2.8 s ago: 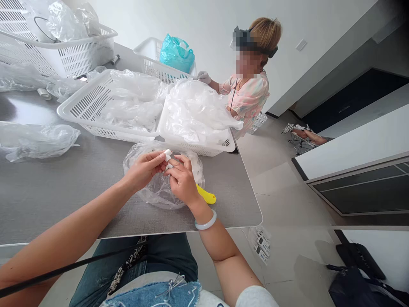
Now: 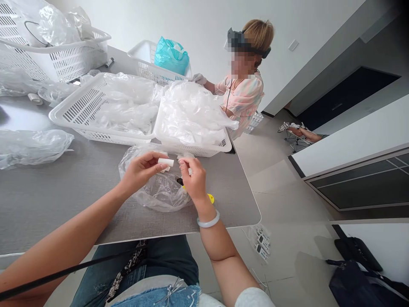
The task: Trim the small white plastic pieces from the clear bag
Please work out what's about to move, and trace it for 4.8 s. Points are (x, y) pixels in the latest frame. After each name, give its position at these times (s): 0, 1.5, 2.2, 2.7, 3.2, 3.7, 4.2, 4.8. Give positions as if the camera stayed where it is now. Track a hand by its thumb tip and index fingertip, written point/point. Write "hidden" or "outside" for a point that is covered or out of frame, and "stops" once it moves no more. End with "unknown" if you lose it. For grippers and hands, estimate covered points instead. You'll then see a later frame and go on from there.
yellow-handled knife: (209, 198) (180, 171) (178, 172) (179, 173) (176, 173) (179, 172) stops
right hand: (182, 162)/(178, 164) (164, 171)/(176, 175) (165, 169)/(174, 176) (164, 170)/(176, 176) (162, 172)/(174, 178) (166, 169)/(177, 176) stops

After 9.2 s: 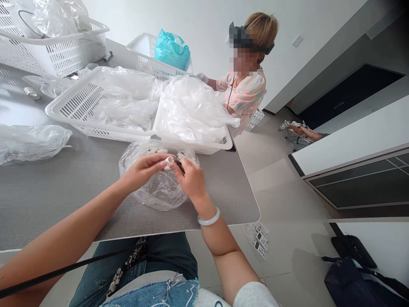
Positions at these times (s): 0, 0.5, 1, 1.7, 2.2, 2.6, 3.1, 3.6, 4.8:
left hand: (171, 163)/(176, 162) (169, 165)/(173, 159) (168, 161)/(170, 160) (168, 164)/(170, 156) (168, 165)/(167, 158) (166, 163)/(167, 160) (170, 168)/(175, 161) (168, 164)/(168, 160) (169, 164)/(173, 157)
right hand: (168, 164)/(177, 172) (167, 165)/(178, 174) (165, 165)/(177, 174) (166, 166)/(177, 175) (166, 166)/(177, 175) (167, 165)/(176, 175) (167, 165)/(177, 174) (164, 165)/(174, 177) (175, 160)/(179, 172)

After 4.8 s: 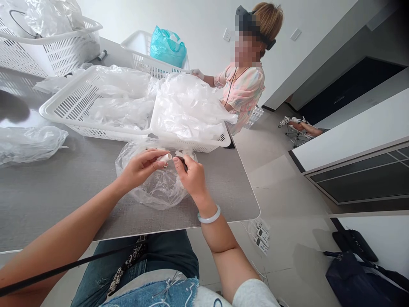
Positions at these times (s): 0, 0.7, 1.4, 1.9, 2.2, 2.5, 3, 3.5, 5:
yellow-handled knife: (183, 163) (177, 167) (176, 166) (180, 165) (179, 167) (181, 165) (179, 165) (177, 166) (200, 176)
left hand: (166, 162)/(170, 155) (163, 157)/(167, 163) (162, 156)/(165, 163) (162, 157)/(169, 157) (169, 169)/(172, 164) (167, 167)/(168, 154) (166, 163)/(168, 156) (164, 160)/(167, 158) (162, 160)/(162, 152)
right hand: (171, 158)/(177, 171) (162, 164)/(174, 173) (161, 166)/(175, 173) (166, 162)/(176, 171) (167, 161)/(175, 174) (168, 161)/(177, 170) (165, 163)/(176, 170) (163, 165)/(175, 171) (166, 150)/(162, 153)

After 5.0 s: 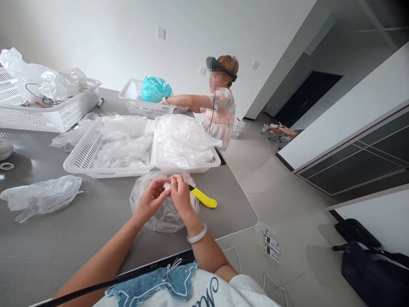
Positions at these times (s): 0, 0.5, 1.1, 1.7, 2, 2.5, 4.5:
left hand: (171, 190)/(169, 183) (162, 183)/(165, 175) (164, 182)/(162, 177) (166, 185)/(161, 177) (168, 186)/(165, 181) (165, 187)/(166, 186) (126, 139)/(123, 132)
right hand: (171, 178)/(168, 181) (171, 182)/(168, 179) (173, 186)/(166, 180) (167, 191)/(161, 198) (174, 183)/(170, 183) (170, 186)/(164, 182) (113, 142)/(116, 139)

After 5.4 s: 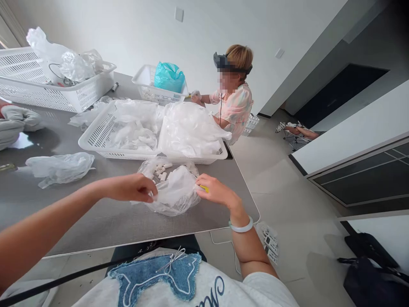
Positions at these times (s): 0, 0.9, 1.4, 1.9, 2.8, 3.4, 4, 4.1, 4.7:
thin translucent plastic bag: (174, 191) (176, 199) (201, 112) (192, 130) stops
right hand: (197, 187)/(197, 193) (186, 187)/(189, 177) (221, 100)/(218, 99) (199, 139)/(202, 136) (172, 178)/(170, 176) (179, 172)/(176, 175) (174, 177)/(169, 179) (181, 175)/(172, 175) (173, 184)/(167, 195)

